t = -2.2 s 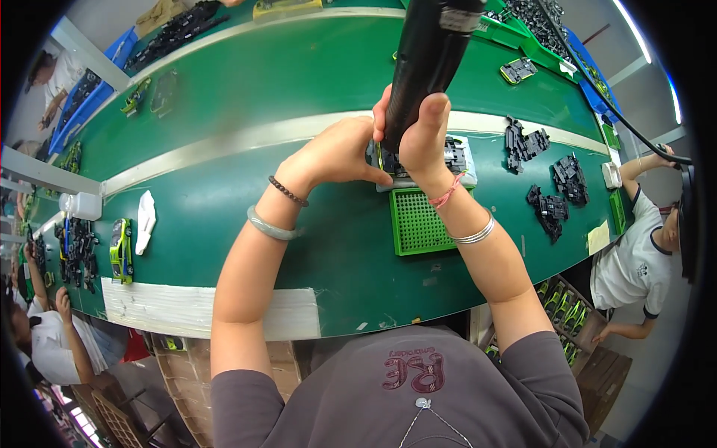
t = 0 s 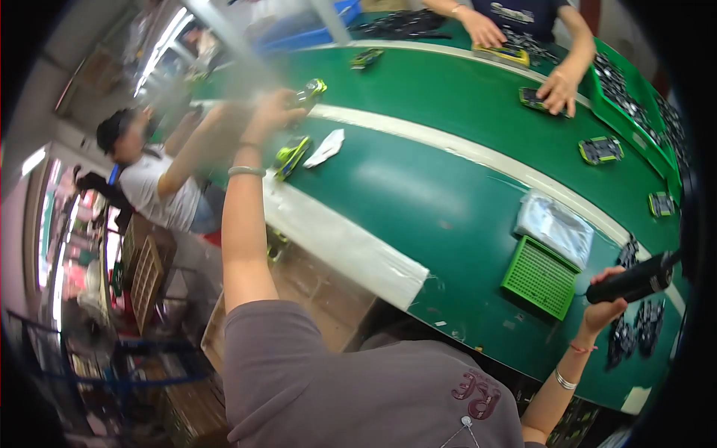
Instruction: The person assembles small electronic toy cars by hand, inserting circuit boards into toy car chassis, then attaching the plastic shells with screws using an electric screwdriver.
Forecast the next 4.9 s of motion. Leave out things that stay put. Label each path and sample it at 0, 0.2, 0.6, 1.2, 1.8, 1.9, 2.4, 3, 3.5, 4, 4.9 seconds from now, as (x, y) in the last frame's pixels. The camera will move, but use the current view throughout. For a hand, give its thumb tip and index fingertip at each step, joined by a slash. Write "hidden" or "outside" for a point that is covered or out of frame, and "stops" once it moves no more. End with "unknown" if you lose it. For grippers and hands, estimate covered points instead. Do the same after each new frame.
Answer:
black electric screwdriver: (633, 281) (634, 274) (638, 267) (635, 278) (630, 279) (628, 280) (635, 277) (643, 293) (631, 276) (628, 272) (629, 267)
lime-green toy car: (310, 93) (241, 153) (208, 273) (265, 265) stops
lime-green toy car: (540, 101) (540, 101) (540, 101) (540, 101) (552, 104) (550, 104) (572, 136) (559, 225) (559, 226) (557, 223) (553, 218)
left hand: (302, 114)/(295, 97) (261, 156)/(251, 140) (238, 240)/(239, 249) (229, 228)/(224, 235) (535, 111)/(536, 94) (543, 111)/(545, 96) (555, 145)/(561, 129) (543, 234)/(558, 216) (545, 235)/(558, 216) unknown
right hand: (621, 303)/(610, 267) (631, 300)/(614, 263) (637, 291)/(620, 254) (627, 305)/(614, 267) (620, 308)/(602, 271) (620, 309)/(601, 271) (622, 302)/(602, 270) (630, 332)/(613, 274) (618, 316)/(591, 255) (614, 314)/(588, 254) (634, 300)/(608, 247)

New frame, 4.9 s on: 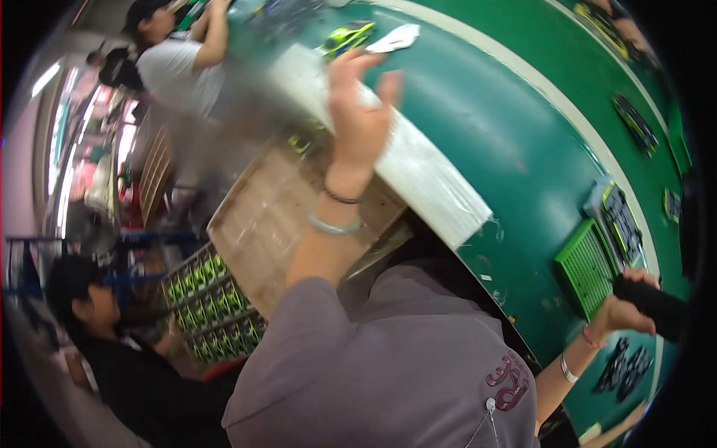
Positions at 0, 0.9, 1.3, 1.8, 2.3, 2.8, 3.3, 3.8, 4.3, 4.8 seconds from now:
black electric screwdriver: (652, 305) (656, 281) (654, 282) (650, 274) (645, 266) (647, 274) (658, 303) (661, 299) hidden hidden
lime-green toy car: (298, 143) (288, 146) (286, 171) stops
brown cardboard compartment tray: (294, 218) (296, 219) (312, 226) (309, 228) (320, 231) stops
left hand: (386, 85)/(373, 71) (286, 214)/(280, 216) (311, 249)/(301, 245) (338, 273)/(330, 267) (373, 275)/(384, 277) (384, 275)/(390, 283) (351, 295)/(346, 303) (610, 233)/(629, 221) (598, 225)/(620, 218) (598, 225)/(620, 218)
right hand: (644, 339)/(643, 272) (657, 318)/(646, 256) (654, 318)/(646, 258) (659, 311)/(649, 254) (667, 291)/(647, 251) (662, 312)/(650, 251) (642, 326)/(637, 263) (645, 330)/(639, 264) unknown

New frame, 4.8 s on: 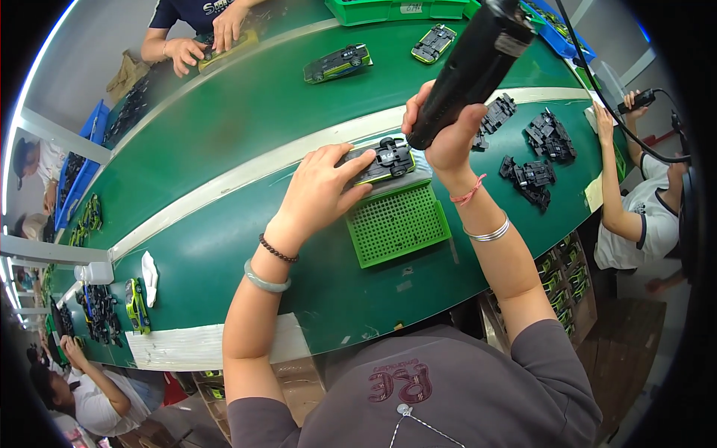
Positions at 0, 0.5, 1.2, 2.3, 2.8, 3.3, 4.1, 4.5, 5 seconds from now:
black electric screwdriver: (470, 73) (441, 67) (506, 153) (515, 120) (355, 75) (313, 81) (517, 150) stops
lime-green toy car: (376, 162) (377, 164) (378, 163) (364, 163) (364, 170) (362, 166) (189, 155) (315, 101) (210, 146)
left hand: (366, 187)/(371, 154) (363, 189)/(370, 154) (365, 187)/(372, 151) (335, 199)/(322, 153) (340, 198)/(334, 156) (337, 198)/(329, 159) (201, 159)/(195, 134) (315, 93)/(309, 77) (208, 165)/(196, 144)
right hand: (490, 115)/(417, 99) (459, 86)/(404, 109) (524, 206)/(442, 163) (552, 183)/(439, 129) (377, 125)/(316, 126) (321, 122)/(306, 143) (528, 185)/(477, 157) (528, 183)/(477, 157) (525, 188)/(477, 154)

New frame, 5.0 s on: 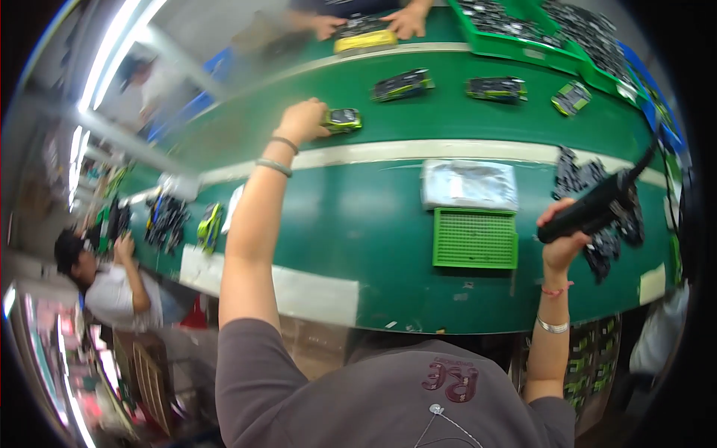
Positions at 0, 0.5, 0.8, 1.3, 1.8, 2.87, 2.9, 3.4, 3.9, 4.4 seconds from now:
black electric screwdriver: (587, 208) (595, 199) (589, 194) (585, 199) (584, 210) (591, 202) (585, 198) (559, 189) (567, 178) (578, 139)
lime-green toy car: (334, 120) (260, 304) (244, 358) (236, 351) stops
lime-green toy car: (402, 85) (402, 85) (402, 85) (402, 85) (420, 85) (472, 182) stops
left hand: (326, 135)/(320, 114) (185, 277)/(178, 280) (231, 350)/(231, 359) (167, 257)/(165, 255) (415, 100)/(412, 81) (459, 198)/(471, 171) (458, 198)/(471, 171) (461, 199)/(472, 172) (456, 198)/(467, 169) (453, 198)/(467, 172)
right hand: (586, 244)/(557, 205) (600, 227)/(565, 196) (599, 215)/(563, 188) (591, 230)/(558, 198) (584, 243)/(550, 209) (598, 259)/(540, 195) (590, 253)/(532, 194) (558, 237)/(509, 192) (574, 230)/(516, 182) (590, 183)/(532, 140)

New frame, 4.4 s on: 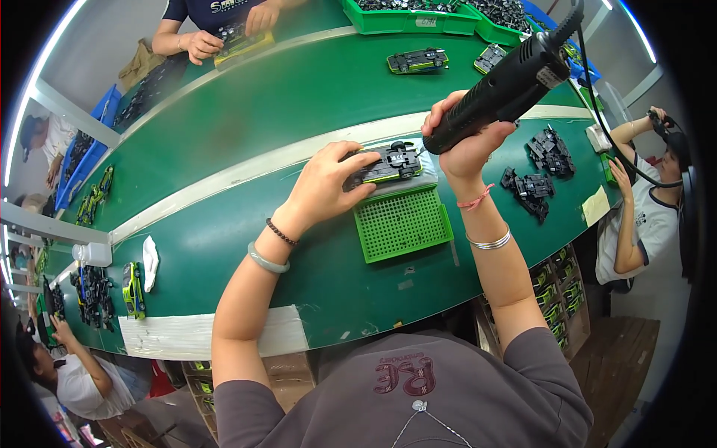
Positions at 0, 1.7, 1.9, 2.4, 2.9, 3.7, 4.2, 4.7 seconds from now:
black electric screwdriver: (496, 93) (481, 146) (469, 135) (421, 69) (350, 75) (375, 73) (511, 143) (512, 146)
lime-green toy car: (382, 166) (381, 164) (380, 164) (371, 165) (374, 166) (367, 167) (295, 132) (247, 130)
left hand: (367, 186)/(377, 155) (369, 184)/(376, 155) (369, 188)/(375, 149) (346, 192)/(340, 153) (350, 194)/(347, 149) (349, 194)/(341, 157) (275, 133)/(270, 102) (264, 132)/(258, 112)
right hand: (520, 135)/(443, 105) (495, 191)/(429, 164) (481, 180)/(422, 162) (453, 120)/(358, 106) (365, 103)/(327, 125) (413, 90)/(349, 109) (526, 165)/(485, 135) (536, 127)/(501, 113)

